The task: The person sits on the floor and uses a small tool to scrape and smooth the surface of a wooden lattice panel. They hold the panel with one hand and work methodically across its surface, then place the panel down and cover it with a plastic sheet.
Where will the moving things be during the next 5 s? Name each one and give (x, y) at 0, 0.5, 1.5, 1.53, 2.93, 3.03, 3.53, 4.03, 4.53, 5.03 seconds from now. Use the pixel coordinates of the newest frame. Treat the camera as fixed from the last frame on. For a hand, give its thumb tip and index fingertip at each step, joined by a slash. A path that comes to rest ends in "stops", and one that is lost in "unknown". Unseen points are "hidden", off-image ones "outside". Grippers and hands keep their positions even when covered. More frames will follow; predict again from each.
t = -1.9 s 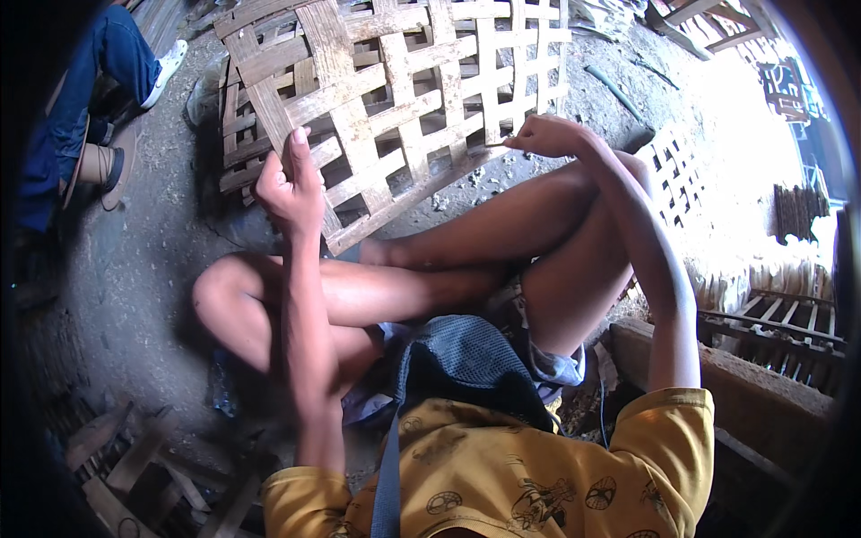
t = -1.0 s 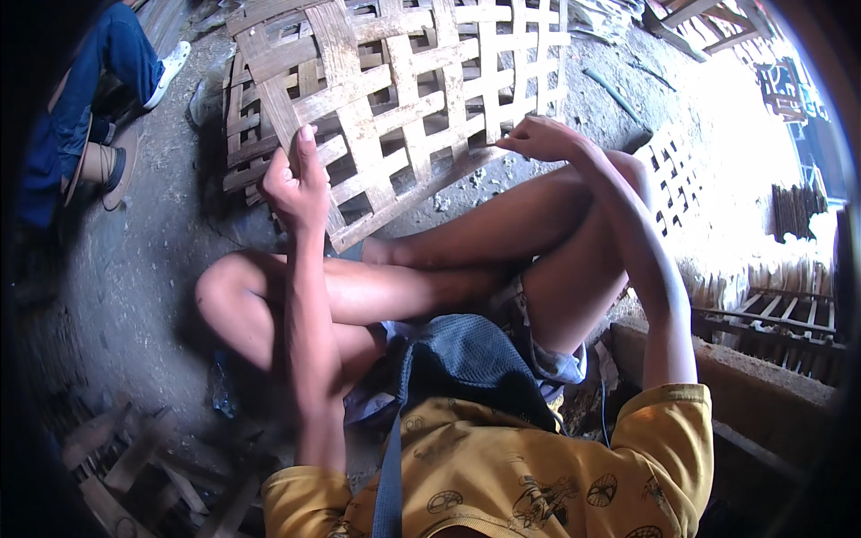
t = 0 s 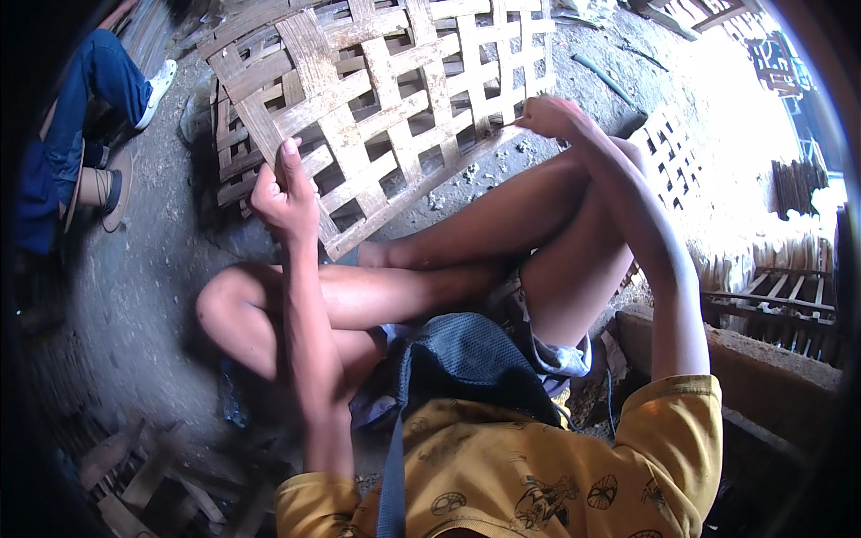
small thin scraping stick: (509, 125) (542, 121) (514, 144) (520, 141) (524, 124) (519, 124) (519, 135) (504, 122) (510, 130) (549, 119)
left hand: (287, 144)/(295, 139) (304, 136)/(311, 138) (307, 139)/(314, 142) (303, 140)/(310, 145) (302, 138)/(311, 136) (297, 140)/(305, 137) (299, 137)/(306, 137) (298, 139)/(304, 135) (298, 140)/(306, 137) (308, 135)/(314, 131)
right hand: (514, 123)/(532, 122) (548, 119)/(560, 112) (527, 136)/(546, 134) (529, 133)/(546, 129) (527, 119)/(547, 120) (525, 118)/(542, 119) (533, 126)/(543, 122) (525, 118)/(537, 115) (529, 124)/(537, 120) (552, 115)/(559, 111)

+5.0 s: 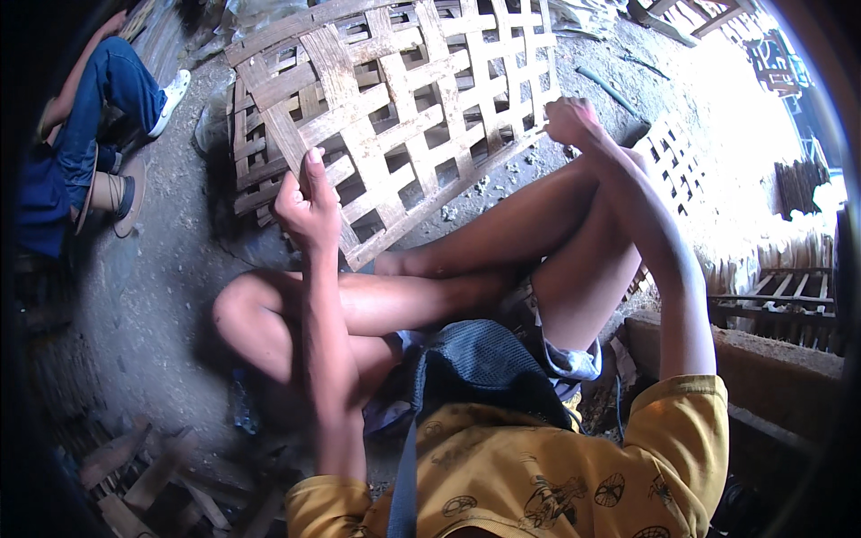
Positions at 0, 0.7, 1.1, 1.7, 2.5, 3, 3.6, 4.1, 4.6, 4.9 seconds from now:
woven bamboo lattice panel: (409, 112) (401, 114) (405, 114) (425, 97) (425, 102) (428, 102) (426, 102) (430, 97) stops
small thin scraping stick: (540, 130) (506, 135) (539, 122) (527, 130) (535, 133) (534, 127) (530, 136) (544, 125) (557, 121) (546, 125)
left hand: (313, 155)/(317, 152) (306, 158)/(311, 155) (307, 157)/(314, 156) (307, 167)/(315, 160) (319, 170)/(328, 163) (323, 168)/(332, 162) (325, 168)/(334, 162) stops
right hand: (542, 126)/(549, 122) (515, 135)/(540, 137) (546, 119)/(559, 123) (538, 126)/(547, 126) (543, 127)/(551, 127) (543, 123)/(550, 119) (541, 132)/(549, 119) (555, 125)/(567, 121) (560, 119)/(574, 112) (549, 123)/(563, 115)

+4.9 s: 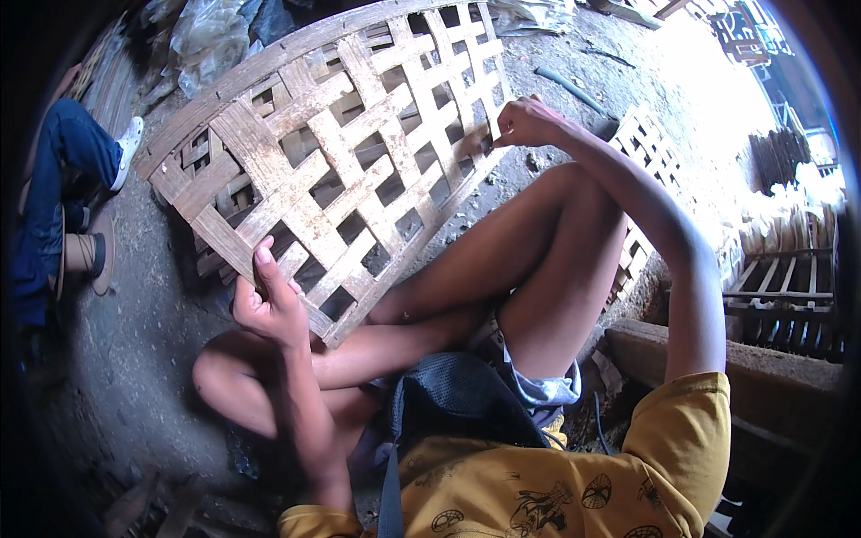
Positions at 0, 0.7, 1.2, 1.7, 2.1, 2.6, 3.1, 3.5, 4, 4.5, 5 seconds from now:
small thin scraping stick: (488, 147) (491, 147) (500, 137) (489, 146) (494, 137) (496, 145) (511, 130) (498, 143) (499, 146) (493, 140) (492, 142)
right hand: (492, 145)/(507, 133) (493, 145)/(498, 135) (503, 135)/(509, 124) (497, 143)/(502, 134) (504, 131)/(505, 124) (501, 143)/(501, 134) (519, 125)/(520, 117) (505, 144)/(506, 134) (507, 146)/(507, 134) (496, 142)/(514, 133) (495, 147)/(491, 136)

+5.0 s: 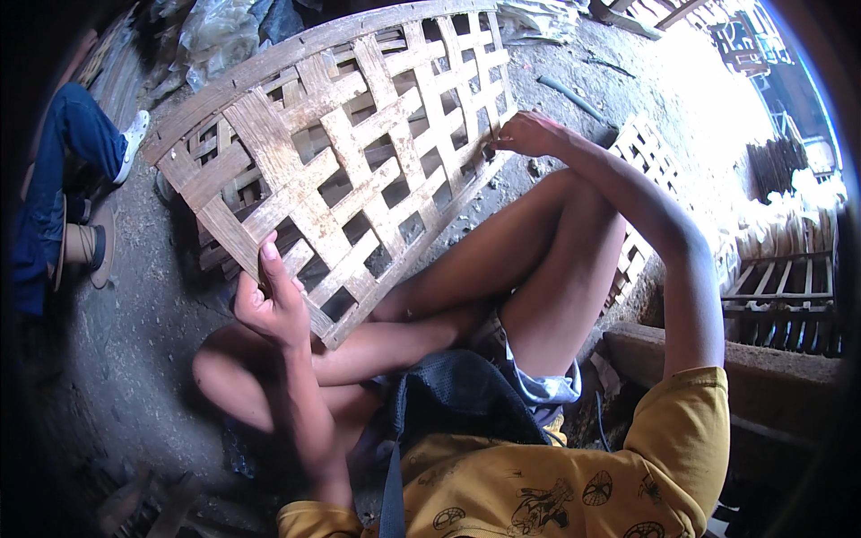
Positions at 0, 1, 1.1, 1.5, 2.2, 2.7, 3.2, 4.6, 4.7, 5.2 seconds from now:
woven bamboo lattice panel: (367, 152) (334, 180) (346, 176) (336, 182) (332, 185) stops
small thin scraping stick: (487, 147) (545, 131) (535, 137) (485, 171) (501, 173) (495, 172) (505, 167) (504, 122) (509, 121) (498, 144)
left hand: (266, 245)/(271, 231) (214, 274)/(222, 265) (223, 264)/(232, 256) (219, 263)/(225, 255) (213, 258)/(223, 256) (211, 259)/(223, 258) (210, 258)/(221, 259) (207, 257)/(215, 254) stops
right hand: (491, 152)/(487, 141) (548, 128)/(559, 122) (534, 128)/(553, 123) (489, 170)/(508, 158) (508, 169)/(530, 163) (505, 169)/(519, 168) (514, 158)/(523, 158) (527, 140)/(522, 136) (527, 136)/(522, 131) (510, 159)/(511, 155)

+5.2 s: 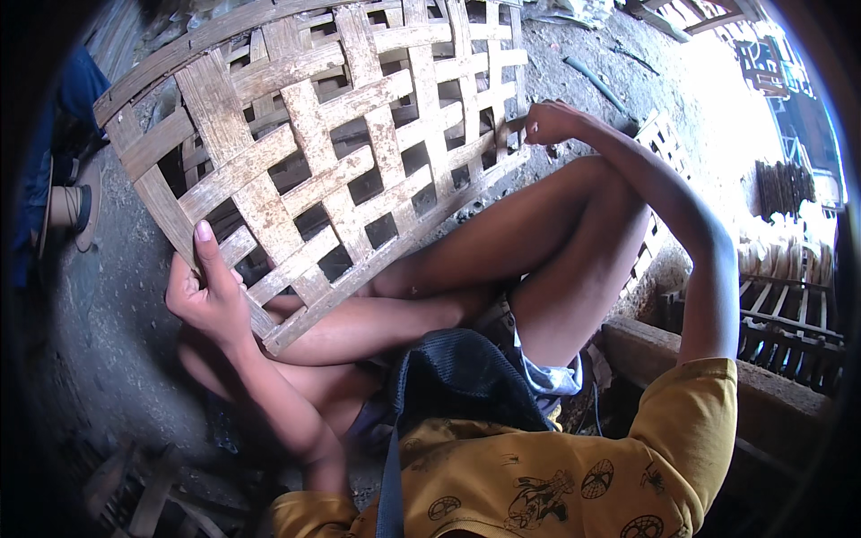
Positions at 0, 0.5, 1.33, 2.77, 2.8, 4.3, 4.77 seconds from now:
woven bamboo lattice panel: (343, 145) (342, 146) (341, 146) (324, 150) (328, 149) (411, 210) (392, 197)
small thin scraping stick: (521, 124) (524, 110) (517, 123) (527, 75) (534, 71) outside outside
left hand: (201, 226)/(208, 219) (198, 225)/(208, 220) (197, 225)/(207, 219) (193, 230)/(219, 222) (195, 228)/(221, 216) (185, 335)/(217, 235) (174, 322)/(207, 226)
right hand: (532, 141)/(533, 137) (543, 132)/(541, 125) (533, 137)/(535, 133) (549, 77)/(541, 73) (555, 76)/(547, 71) (502, 31)/outside (478, 23)/outside

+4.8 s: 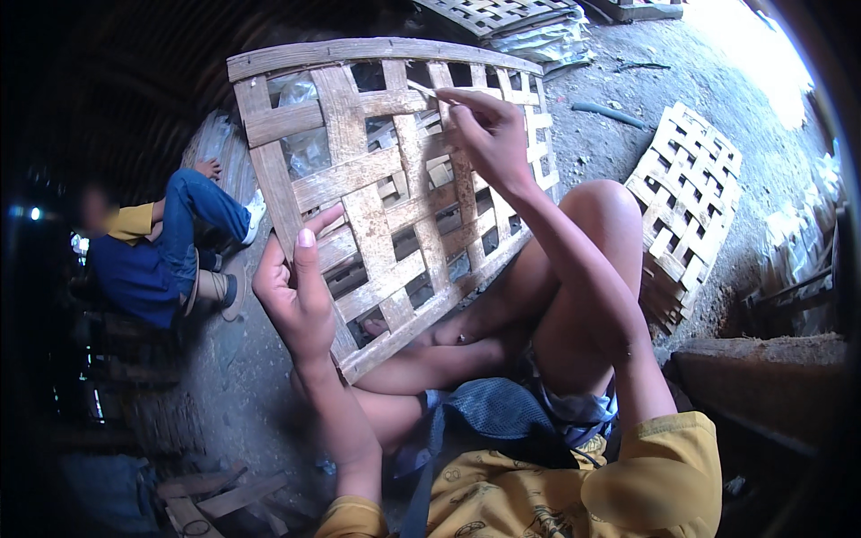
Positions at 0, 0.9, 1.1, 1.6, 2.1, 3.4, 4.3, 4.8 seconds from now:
woven bamboo lattice panel: (409, 195) (406, 183) (405, 185) (404, 185) (402, 186) (397, 182) (389, 189) (388, 184)
small thin scraping stick: (422, 90) (415, 77) (422, 70) (424, 65) (419, 66) (341, 54) (365, 68) (361, 60)
right hand: (457, 105)/(438, 92) (431, 94)/(421, 76) (445, 106)/(436, 83) (446, 98)/(438, 72) (437, 83)/(440, 80) (354, 74)/(386, 94) (380, 79)/(408, 100) (374, 77)/(401, 95)

